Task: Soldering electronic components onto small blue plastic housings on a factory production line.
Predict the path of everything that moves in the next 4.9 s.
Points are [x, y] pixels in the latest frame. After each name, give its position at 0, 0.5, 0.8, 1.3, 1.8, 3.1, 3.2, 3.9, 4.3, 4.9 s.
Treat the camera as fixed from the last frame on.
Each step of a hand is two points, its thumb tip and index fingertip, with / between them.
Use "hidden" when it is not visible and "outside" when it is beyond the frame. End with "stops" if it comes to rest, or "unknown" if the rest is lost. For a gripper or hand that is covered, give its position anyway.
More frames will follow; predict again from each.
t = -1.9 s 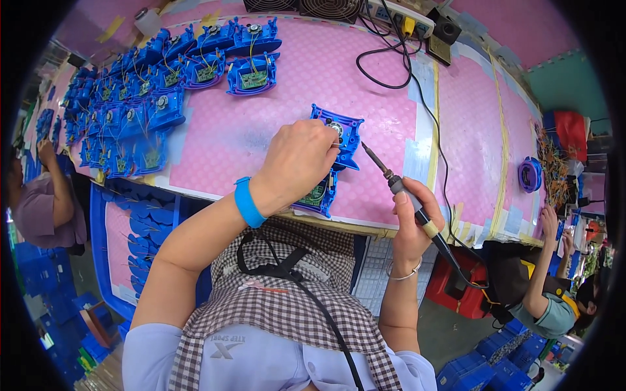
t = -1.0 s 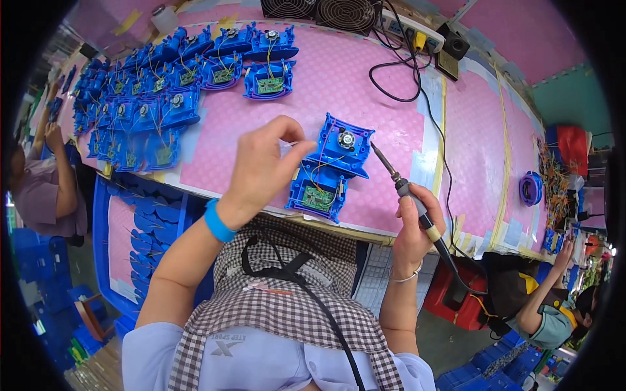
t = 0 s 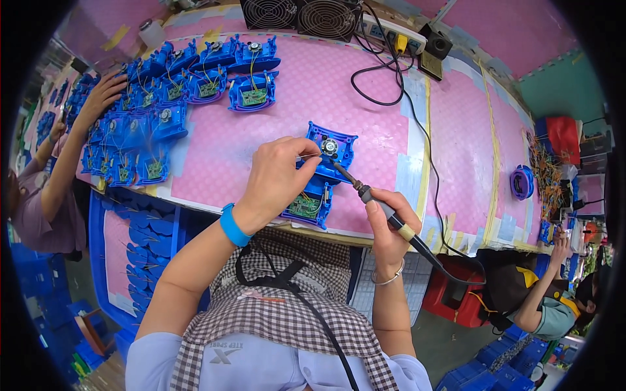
soldering iron: [379, 204] [377, 201] [386, 203] [407, 195] [281, 190] [442, 179] [427, 180] [393, 143] [407, 194] [367, 204]
blue housing with speaker and circuit board: [322, 176] [322, 176] [322, 176] [322, 176] [249, 183] [183, 153] stops
blue housing half with circuit board: [521, 183] [521, 183] [521, 183] [521, 183] [521, 183] [401, 165] [382, 169] [289, 199] [297, 205] [297, 205]
blue housing half with speaker: hidden hidden hidden hidden hidden [402, 141] [384, 144] [364, 114] [321, 150] [321, 150]
thin solder wire: [315, 155] [317, 156] [319, 156] [318, 154] hidden hidden hidden hidden hidden [299, 158]
left hand: [316, 156]/[312, 151] [318, 159]/[315, 155] [320, 160]/[316, 157] [319, 158]/[316, 154] [158, 184]/[156, 183] [276, 176]/[275, 182] [288, 180]/[283, 183] [274, 198]/[256, 205] [253, 171]/[255, 175] [289, 159]/[294, 153]
right hand: [368, 204]/[372, 191] [365, 199]/[370, 186] [375, 204]/[380, 192] [398, 210]/[401, 196] [256, 234]/[266, 208] [416, 168]/[439, 173] [393, 176]/[418, 178] [374, 145]/[382, 150] [375, 211]/[384, 194] [358, 202]/[356, 191]

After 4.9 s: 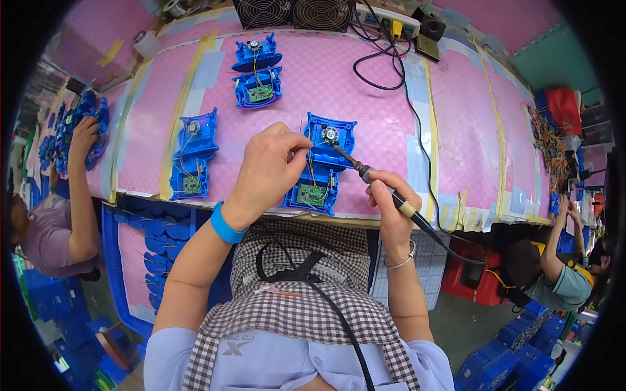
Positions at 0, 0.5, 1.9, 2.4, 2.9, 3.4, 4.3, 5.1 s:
soldering iron: [381, 186] [378, 187] [389, 185] [389, 185] [394, 187] [394, 190] [403, 186] [388, 187]
left hand: [301, 150]/[306, 143] [304, 150]/[309, 146] [321, 143]/[315, 134] [327, 154]/[326, 150] [329, 155]/[326, 151] unknown
right hand: [373, 185]/[370, 175] [371, 184]/[368, 174] [384, 182]/[383, 170] [382, 183]/[382, 172] [388, 183]/[388, 171] [386, 188]/[385, 175] [392, 188]/[400, 172] [376, 188]/[382, 172]

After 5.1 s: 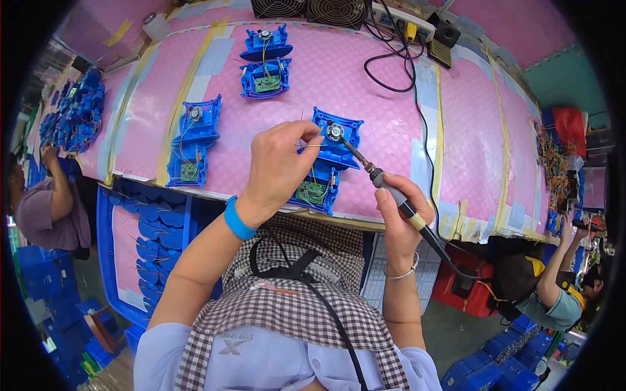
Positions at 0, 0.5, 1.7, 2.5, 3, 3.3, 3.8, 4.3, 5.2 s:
soldering iron: [390, 190] [384, 184] [384, 191] [351, 171] [319, 179] [182, 103] [247, 53] [208, 73] [521, 169]
blue housing with speaker and circuit board: [193, 142] [193, 142] [193, 142] [193, 135] [121, 89] [106, 96] [106, 96] [106, 96] hidden
blue housing with speaker and circuit board: [265, 62] [265, 62] [265, 62] [265, 62] [265, 62] [265, 62] [260, 51] [205, 63] hidden
blue housing half with circuit board: [315, 190] [315, 190] [315, 190] [304, 189] [258, 202] [145, 135] [103, 106] [103, 106] hidden
blue housing half with speaker: [335, 135] [335, 135] [335, 135] [327, 131] [278, 139] [162, 92] [129, 70] [129, 70] hidden
left hand: [319, 137]/[315, 130] [321, 144]/[323, 139] [320, 146]/[322, 139] [214, 149]/[200, 135] [128, 86]/[128, 88] [113, 128]/[112, 123] [128, 130]/[111, 124] [105, 152]/[110, 138] [201, 159]/[217, 139]
right hand: [378, 190]/[385, 174] [371, 183]/[377, 168] [371, 192]/[377, 178] [312, 218]/[342, 187] [281, 219]/[301, 197] [174, 143]/[180, 113] [220, 78]/[233, 62] [200, 99]/[204, 80] [525, 172]/[530, 171]

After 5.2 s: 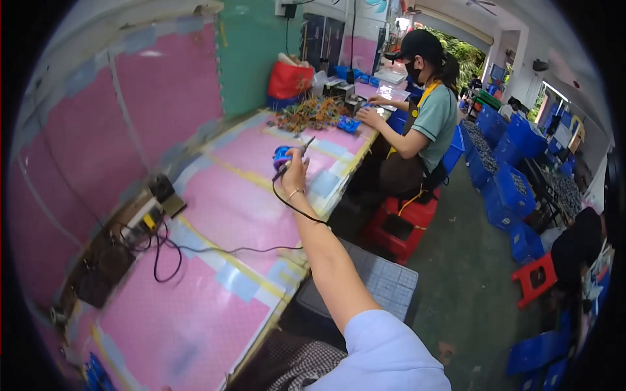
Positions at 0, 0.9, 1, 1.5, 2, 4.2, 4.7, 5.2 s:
soldering iron: [291, 162] [205, 299] [199, 314] [172, 279] [201, 308] [219, 317] [218, 318] [221, 314]
blue housing half with circuit board: [284, 160] [182, 335] [179, 348] [198, 361] [200, 367] [185, 370] stops
blue housing half with speaker: [284, 153] [173, 321] [171, 334] [172, 323] [172, 325] [175, 335] stops
left hand: outside/[165, 387] outside/[166, 385] outside/[181, 386] [217, 369]/[214, 380] [221, 378]/[217, 389] [182, 338]/[175, 328] [170, 342]/[164, 336] [172, 345]/[168, 345]
right hand: [296, 158]/[296, 153] [204, 315]/[201, 308] [201, 329]/[198, 323] [171, 297]/[173, 285] [204, 319]/[204, 319] [212, 320]/[207, 316] [213, 323]/[207, 318] [216, 319]/[210, 313]

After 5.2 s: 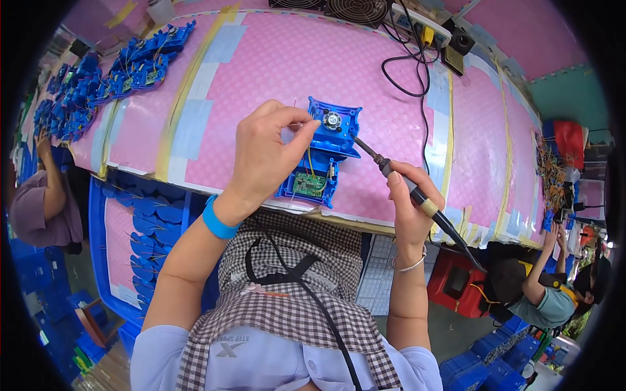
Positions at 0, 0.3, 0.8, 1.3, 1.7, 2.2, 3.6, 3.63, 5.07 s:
thin solder wire: [305, 122] [328, 136] [330, 137] [331, 137] [332, 137] hidden [295, 120] [298, 121] [320, 131]
left hand: [313, 124]/[307, 118] [331, 135]/[329, 128] [330, 142]/[328, 136] stops

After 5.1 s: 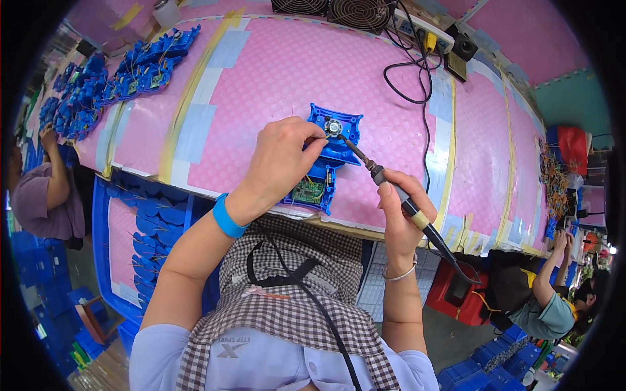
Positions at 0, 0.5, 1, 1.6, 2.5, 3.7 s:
soldering iron: [393, 190] [384, 188] [396, 192] [381, 184] [417, 194] [416, 161]
blue housing half with circuit board: [310, 189] [310, 189] [310, 189] [310, 189] [310, 189] [100, 124]
blue housing half with speaker: [334, 132] [334, 132] [334, 132] [334, 132] [334, 132] [108, 102]
left hand: [319, 141]/[319, 135] [321, 142]/[319, 137] [314, 142]/[314, 132] [317, 141]/[316, 135] [320, 141]/[318, 138] [113, 123]/[110, 123]
right hand: [380, 186]/[386, 173] [373, 182]/[376, 168] [385, 188]/[390, 175] [370, 180]/[373, 167] [412, 193]/[415, 181] [422, 164]/[414, 150]

